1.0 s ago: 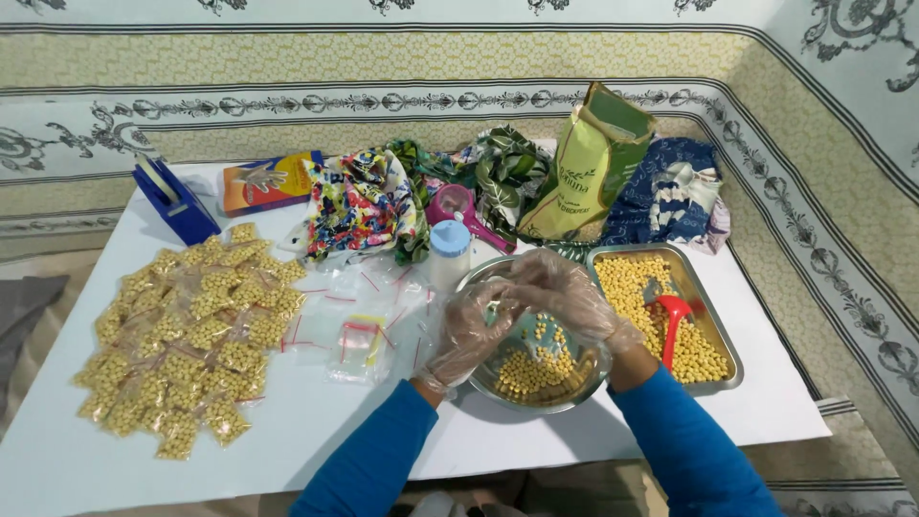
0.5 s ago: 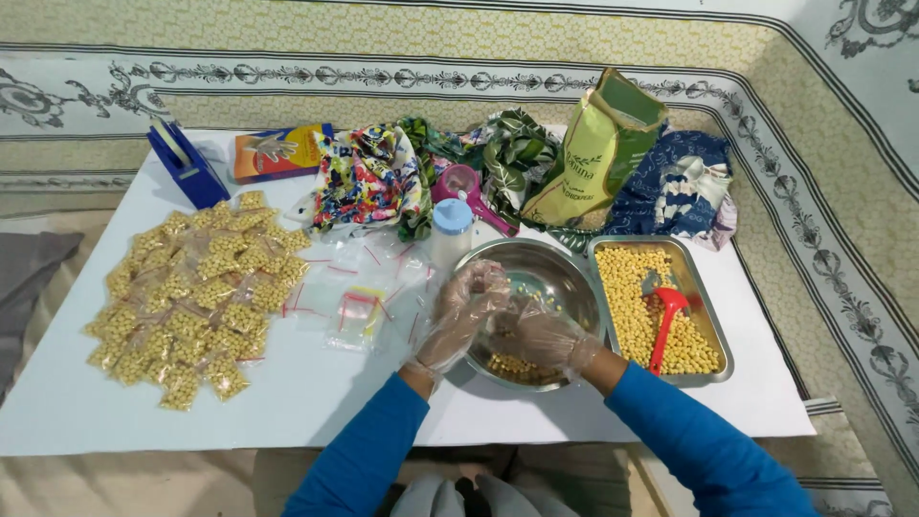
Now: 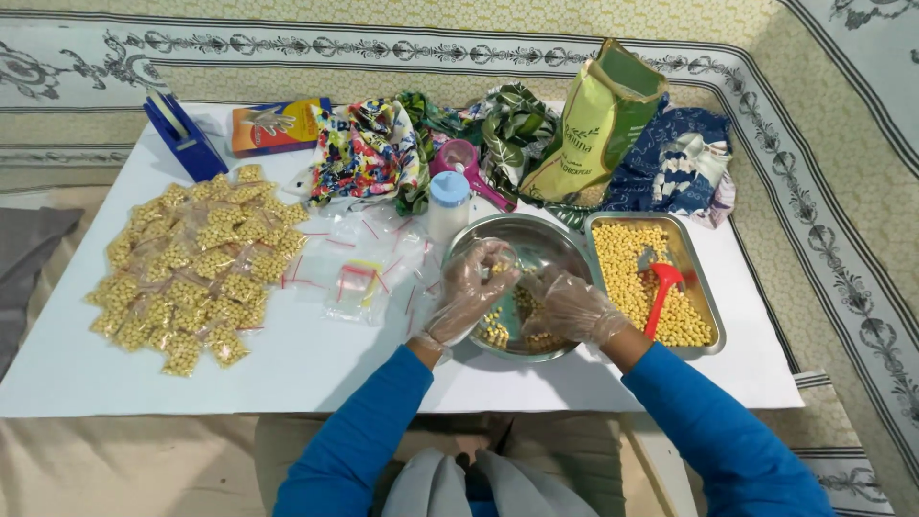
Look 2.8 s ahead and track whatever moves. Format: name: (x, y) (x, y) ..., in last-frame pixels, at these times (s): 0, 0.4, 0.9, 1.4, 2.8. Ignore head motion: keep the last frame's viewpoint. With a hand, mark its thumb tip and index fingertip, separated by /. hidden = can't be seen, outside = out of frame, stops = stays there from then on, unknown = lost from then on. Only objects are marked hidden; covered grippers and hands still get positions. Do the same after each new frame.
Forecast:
right hand: (525, 324)/(558, 296) (518, 319)/(526, 306) (522, 244)/(518, 237) (513, 249)/(505, 239) (511, 256)/(510, 249)

